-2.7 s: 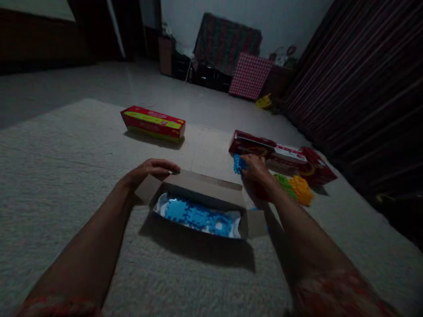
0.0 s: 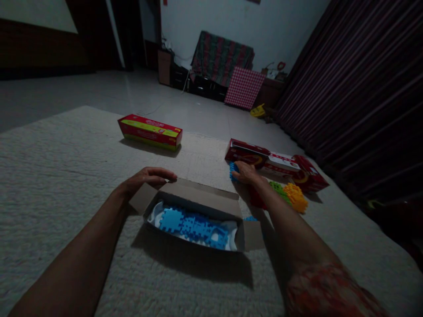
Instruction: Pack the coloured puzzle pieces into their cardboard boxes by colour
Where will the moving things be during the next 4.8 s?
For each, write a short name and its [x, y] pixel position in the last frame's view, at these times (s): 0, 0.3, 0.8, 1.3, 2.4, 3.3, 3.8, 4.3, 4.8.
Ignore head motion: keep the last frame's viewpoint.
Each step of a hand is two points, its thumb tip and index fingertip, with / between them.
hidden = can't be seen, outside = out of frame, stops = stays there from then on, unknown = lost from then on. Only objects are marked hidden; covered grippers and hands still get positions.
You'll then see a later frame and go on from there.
blue solid square puzzle piece: [233, 171] [233, 171] [233, 171] [234, 172] [227, 227] [223, 233] stops
right hand: [232, 172]/[232, 165] [233, 179]/[232, 173] [236, 175]/[235, 167] [235, 176]/[235, 164] [228, 245]/[222, 220] [234, 170]/[234, 164] [232, 173]/[231, 169] [233, 177]/[232, 176] [233, 183]/[236, 182]

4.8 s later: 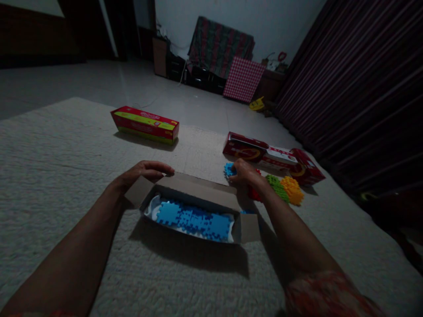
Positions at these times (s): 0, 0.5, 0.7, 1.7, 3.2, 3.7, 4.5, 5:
blue arch-cutout puzzle piece: [230, 170] [234, 170] [238, 173] [163, 210] [165, 212] stops
blue window-frame puzzle piece: hidden hidden hidden [226, 175] [233, 166] [193, 212] [194, 221] [194, 221]
right hand: [231, 177]/[234, 175] [231, 176]/[233, 163] [234, 181]/[236, 168] [169, 217]/[173, 194] [232, 168]/[230, 157] [202, 228]/[193, 212] [246, 169]/[241, 164] [237, 176]/[232, 169]

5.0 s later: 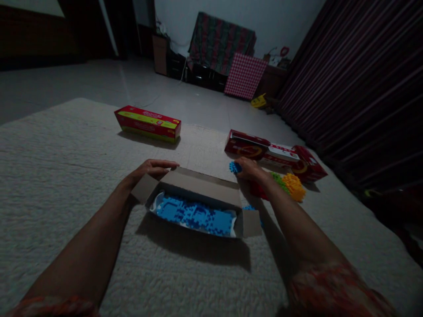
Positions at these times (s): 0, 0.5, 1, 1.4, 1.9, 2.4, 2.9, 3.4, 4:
blue arch-cutout puzzle piece: [235, 167] [237, 186] [228, 218] [221, 223] stops
blue gear puzzle piece: hidden [236, 169] [236, 169] [236, 169] [235, 167] [234, 168] [230, 167] [199, 210] [193, 207]
right hand: [239, 173]/[234, 167] [230, 202]/[229, 179] [225, 231]/[222, 206] [234, 206]/[232, 190] [242, 172]/[233, 162] [238, 172]/[233, 166] [230, 176]/[226, 161] [208, 224]/[198, 204] [197, 220]/[192, 200]

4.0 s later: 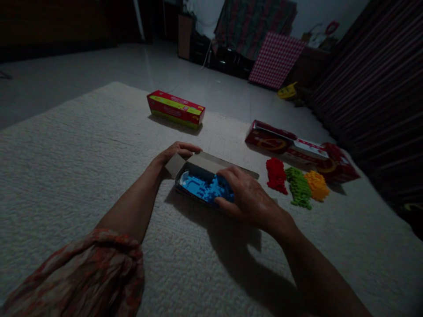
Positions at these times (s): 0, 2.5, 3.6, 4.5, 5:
blue cardboard box: [210, 183] [210, 183] [210, 183] [217, 193] [217, 187]
blue gear puzzle piece: [215, 188] [195, 184] stops
small blue puzzle piece: hidden hidden [246, 206] [245, 215] [245, 215]
left hand: [194, 156]/[201, 151] [196, 157]/[200, 151] [195, 156]/[200, 150] [187, 156]/[188, 147] [190, 164]/[190, 143]

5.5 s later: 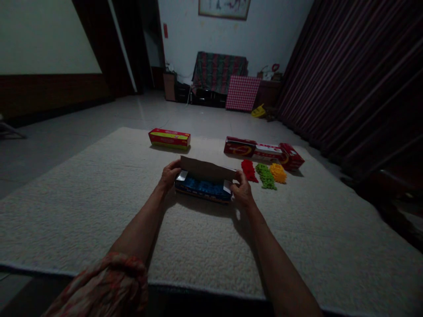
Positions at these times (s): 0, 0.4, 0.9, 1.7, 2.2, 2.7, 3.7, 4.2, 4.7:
left hand: [182, 171]/[183, 160] [172, 161]/[181, 163] [181, 173]/[183, 166] [182, 175]/[182, 167] [181, 179]/[182, 172] [179, 176]/[182, 170] [182, 175]/[182, 173] stops
right hand: [231, 184]/[232, 169] [232, 186]/[232, 176] [228, 185]/[228, 180] stops

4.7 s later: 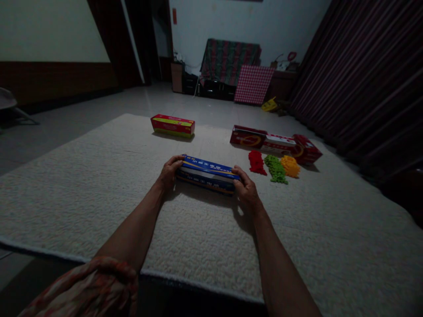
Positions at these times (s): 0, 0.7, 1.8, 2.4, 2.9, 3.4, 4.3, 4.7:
blue cardboard box: [207, 174] [207, 176] [207, 175] [208, 175] [213, 173] [215, 173] [216, 143] [215, 140]
left hand: [184, 162]/[184, 159] [184, 162]/[185, 157] [183, 164]/[184, 159] [184, 165]/[186, 158] [194, 166]/[194, 153] [200, 177]/[209, 160] [203, 143]/[211, 134] [203, 139]/[211, 132]
right hand: [233, 181]/[231, 171] [236, 184]/[232, 173] [225, 188]/[223, 179] [229, 184]/[232, 170] [234, 182]/[235, 169] [237, 185]/[238, 169] [231, 163]/[233, 152] [225, 156]/[230, 146]

